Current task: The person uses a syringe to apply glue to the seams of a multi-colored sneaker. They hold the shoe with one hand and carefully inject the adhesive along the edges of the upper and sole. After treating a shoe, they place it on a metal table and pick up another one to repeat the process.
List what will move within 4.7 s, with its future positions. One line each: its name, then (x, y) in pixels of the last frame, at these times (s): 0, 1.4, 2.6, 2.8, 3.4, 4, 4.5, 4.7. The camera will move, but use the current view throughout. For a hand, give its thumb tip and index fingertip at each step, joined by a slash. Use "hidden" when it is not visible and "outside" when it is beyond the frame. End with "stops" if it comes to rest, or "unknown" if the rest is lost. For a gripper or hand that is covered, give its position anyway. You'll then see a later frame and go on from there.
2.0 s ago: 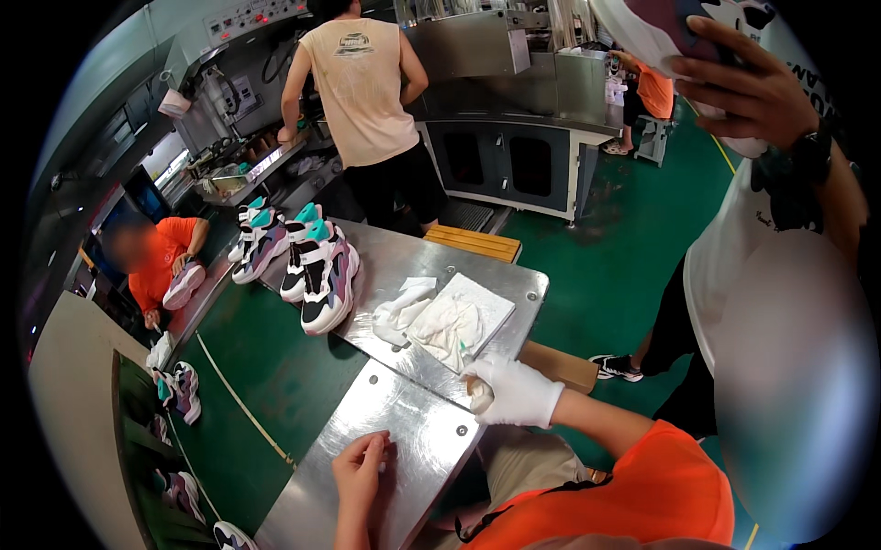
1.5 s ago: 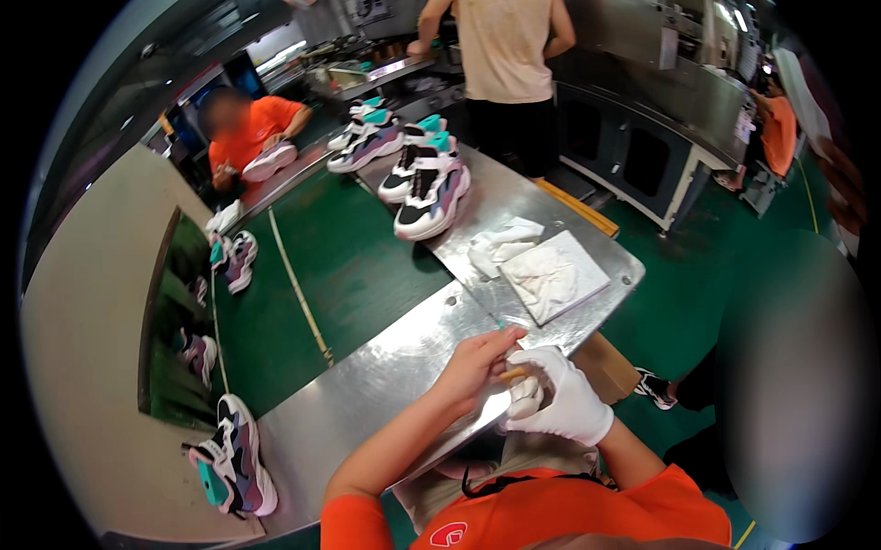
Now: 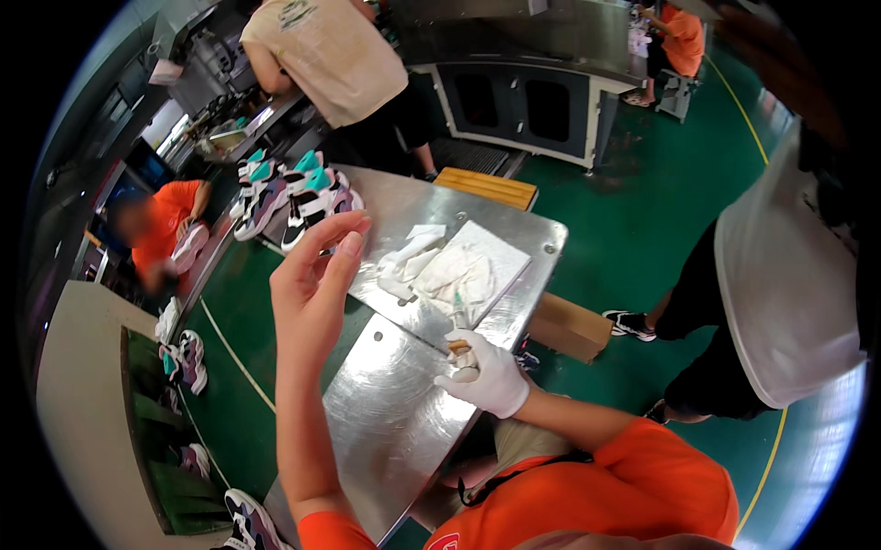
glue syringe with green tip: (460, 330) (440, 349) (451, 342) (412, 386) (388, 405) (396, 407) (408, 377) (342, 356)
multi-colored sneaker: hidden (744, 170) (376, 458) (374, 457) (367, 460) (372, 459) stops
left hand: (354, 239)/(358, 219) (637, 201)/(717, 108) (384, 498)/(374, 480) (391, 510)/(375, 482) (402, 521)/(380, 484) (407, 524)/(379, 486) (385, 498)/(375, 491) (385, 500)/(377, 492)
right hand: (440, 381)/(454, 338) (430, 380)/(439, 344) (461, 353)/(475, 333) (424, 361)/(435, 372) (407, 408)/(411, 396) (441, 428)/(411, 401) (414, 359)/(426, 365) (377, 401)/(360, 351)

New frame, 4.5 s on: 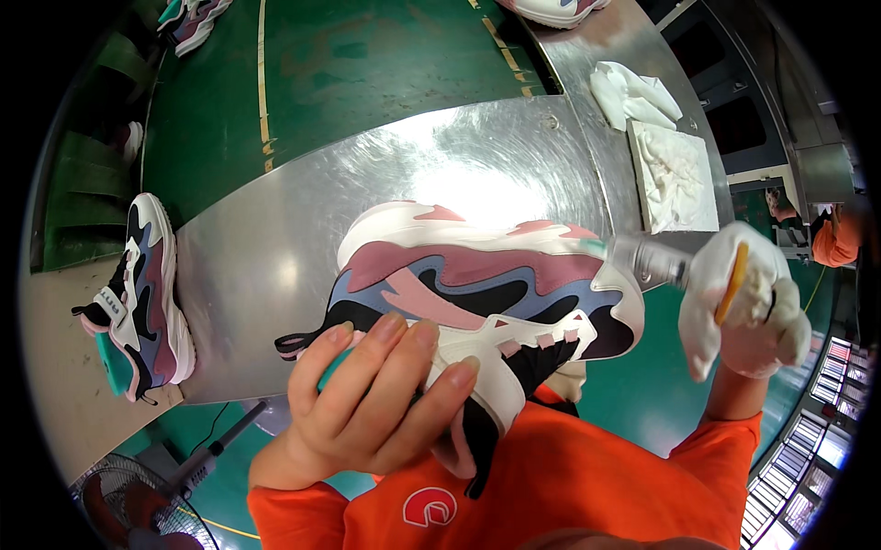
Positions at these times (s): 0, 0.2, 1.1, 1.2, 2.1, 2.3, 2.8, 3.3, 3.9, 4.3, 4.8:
glue syringe with green tip: (661, 261) (636, 142) (714, 200) (693, 216) (651, 266) (649, 266) (703, 206) (533, 220) (420, 223) stops
multi-colored sneaker: (475, 302) (471, 303) (477, 306) (481, 304) (484, 306) (485, 305) (472, 303) (491, 292) (509, 285) (504, 289) (501, 288)
left hand: (432, 372)/(449, 369) (431, 376)/(446, 371) (474, 441)/(466, 355) (470, 420)/(465, 347) (431, 369)/(463, 356) (430, 368)/(461, 356) (461, 406)/(473, 370) (474, 427)/(492, 375) (483, 429)/(495, 374) (470, 435)/(490, 377) (473, 434)/(488, 375)
right hand: (757, 301)/(682, 268) (662, 281)/(636, 157) (702, 266)/(708, 191) (688, 276)/(684, 216) (782, 307)/(658, 262) (775, 307)/(660, 268) (719, 261)/(706, 207) (714, 268)/(603, 175) (562, 188)/(445, 154) (565, 180)/(447, 154) (591, 164)/(452, 156)

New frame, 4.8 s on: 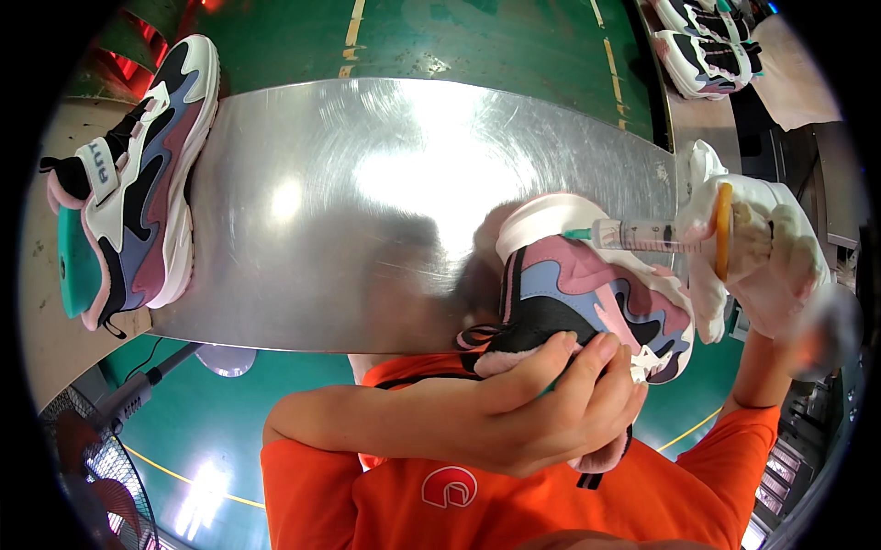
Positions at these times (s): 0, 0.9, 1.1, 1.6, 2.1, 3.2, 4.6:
glue syringe with green tip: (650, 236) (746, 242) (777, 233) (709, 249) (693, 249) stops
multi-colored sneaker: (585, 296) (603, 307) (606, 309) (404, 88) hidden hidden hidden
left hand: (591, 429)/(620, 376) (591, 403)/(620, 373) (596, 384)/(640, 351) unknown
right hand: (793, 281)/(703, 207) (836, 272)/(761, 227) (798, 299)/(782, 245) (682, 266)/(706, 250) (666, 266)/(690, 254) (646, 265)/(681, 249) (649, 258)/(678, 244)

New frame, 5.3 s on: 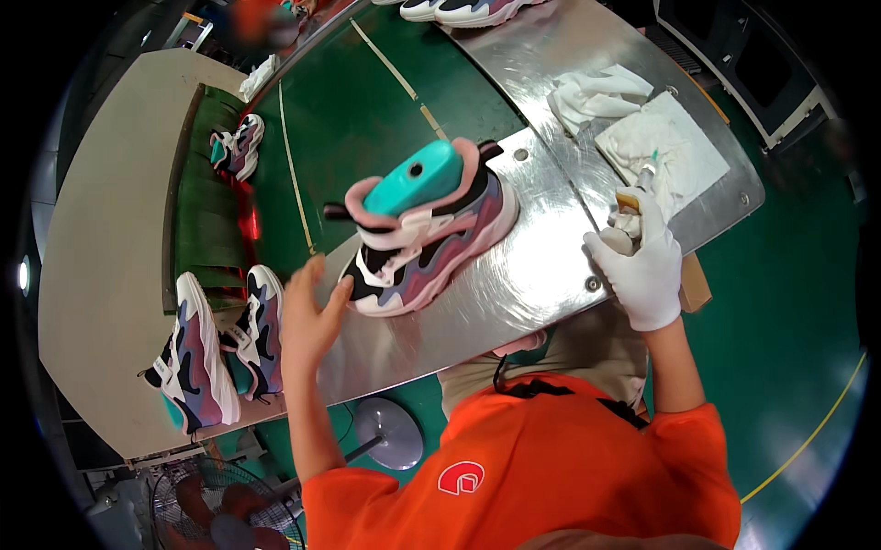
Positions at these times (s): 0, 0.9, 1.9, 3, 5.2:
glue syringe with green tip: (641, 186) (554, 197) (556, 198) (557, 197) (640, 202)
multi-colored sneaker: (427, 234) (490, 233) (488, 236) (508, 252) (471, 318)
left hand: (355, 283)/(339, 261) (437, 236)/(424, 186) (443, 229)/(426, 174) (437, 261)/(417, 197) (427, 314)/(350, 273)
right hand: (591, 240)/(622, 194) (544, 275)/(541, 210) (544, 264)/(543, 208) (554, 262)/(550, 212) (627, 274)/(641, 224)

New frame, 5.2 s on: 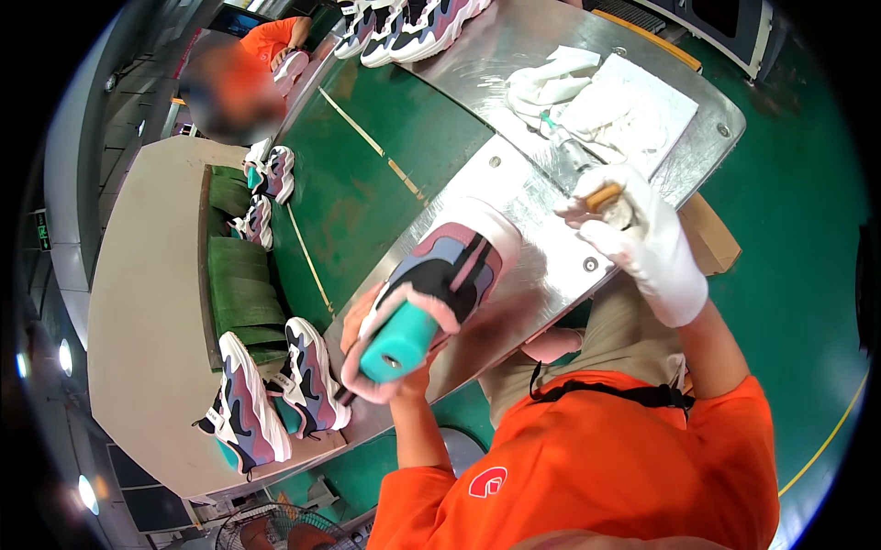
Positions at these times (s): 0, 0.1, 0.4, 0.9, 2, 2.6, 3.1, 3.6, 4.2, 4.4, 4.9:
glue syringe with green tip: (575, 162) (570, 154) (547, 180) (561, 222) (638, 231) (591, 254) (594, 261) (493, 123) (623, 136) (572, 143) (467, 178)
multi-colored sneaker: (434, 296) (432, 296) (464, 310) (471, 308) (469, 301) (464, 305) (471, 301) (413, 261) (364, 239) (393, 253) (424, 290)
left hand: (430, 319)/(357, 298) (431, 326)/(365, 303) (443, 331)/(425, 324) (455, 336)/(433, 319) (461, 331)/(423, 305) (447, 328)/(416, 306) (459, 329)/(424, 303) (429, 293)/(344, 266) (342, 252)/(313, 238) (357, 276)/(334, 251) (397, 314)/(355, 262)
right hand: (587, 230)/(586, 182) (576, 228)/(570, 191) (569, 242)/(543, 225) (576, 278)/(545, 250) (662, 297)/(638, 234) (685, 332)/(604, 272) (674, 340)/(614, 272) (510, 230)/(492, 145) (608, 198)/(617, 146) (570, 216)/(565, 152) (499, 245)/(485, 209)

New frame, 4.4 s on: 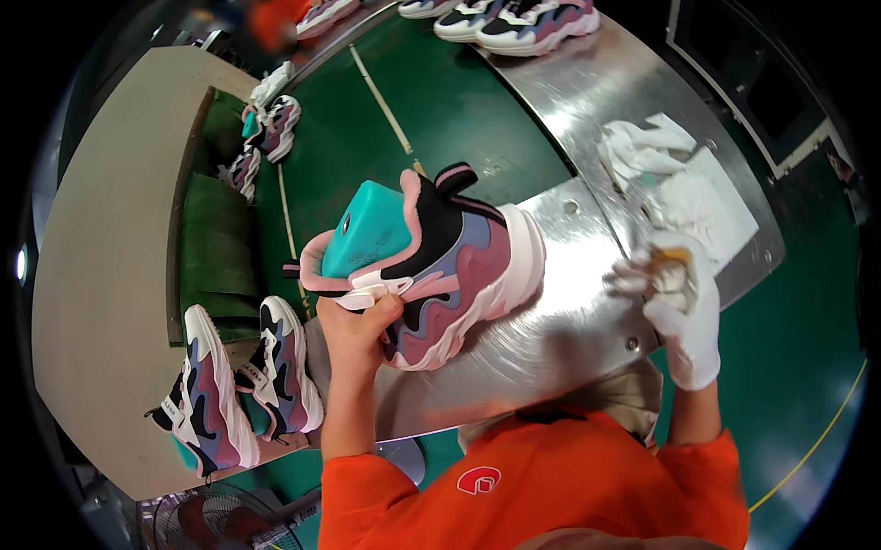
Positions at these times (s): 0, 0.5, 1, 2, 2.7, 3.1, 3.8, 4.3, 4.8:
glue syringe with green tip: (661, 236) (579, 245) (617, 267) (641, 349) (635, 352) (683, 260) (697, 250) (695, 269) (676, 248)
multi-colored sneaker: (429, 272) (479, 337) (500, 346) (529, 322) (522, 324) (517, 317) (324, 183) (310, 175) (310, 175)
multi-colored sneaker: (468, 19) (468, 19) (468, 19) (468, 19) (468, 19) (468, 19) (468, 19) (468, 19) (432, 38)
left hand: (394, 295)/(358, 248) (449, 359)/(390, 275) (485, 361)/(434, 284) (525, 344)/(457, 271) (516, 346)/(469, 287) (518, 336)/(455, 271) (315, 169)/(285, 176) (457, 6)/(435, 19) (392, 62)/(401, 67)
right hand: (635, 301)/(649, 240) (589, 325)/(578, 279) (611, 335)/(610, 270) (641, 465)/(647, 382) (625, 471)/(635, 384) (621, 358)/(661, 286) (630, 314)/(674, 267) (656, 306)/(664, 294) (618, 296)/(650, 262)

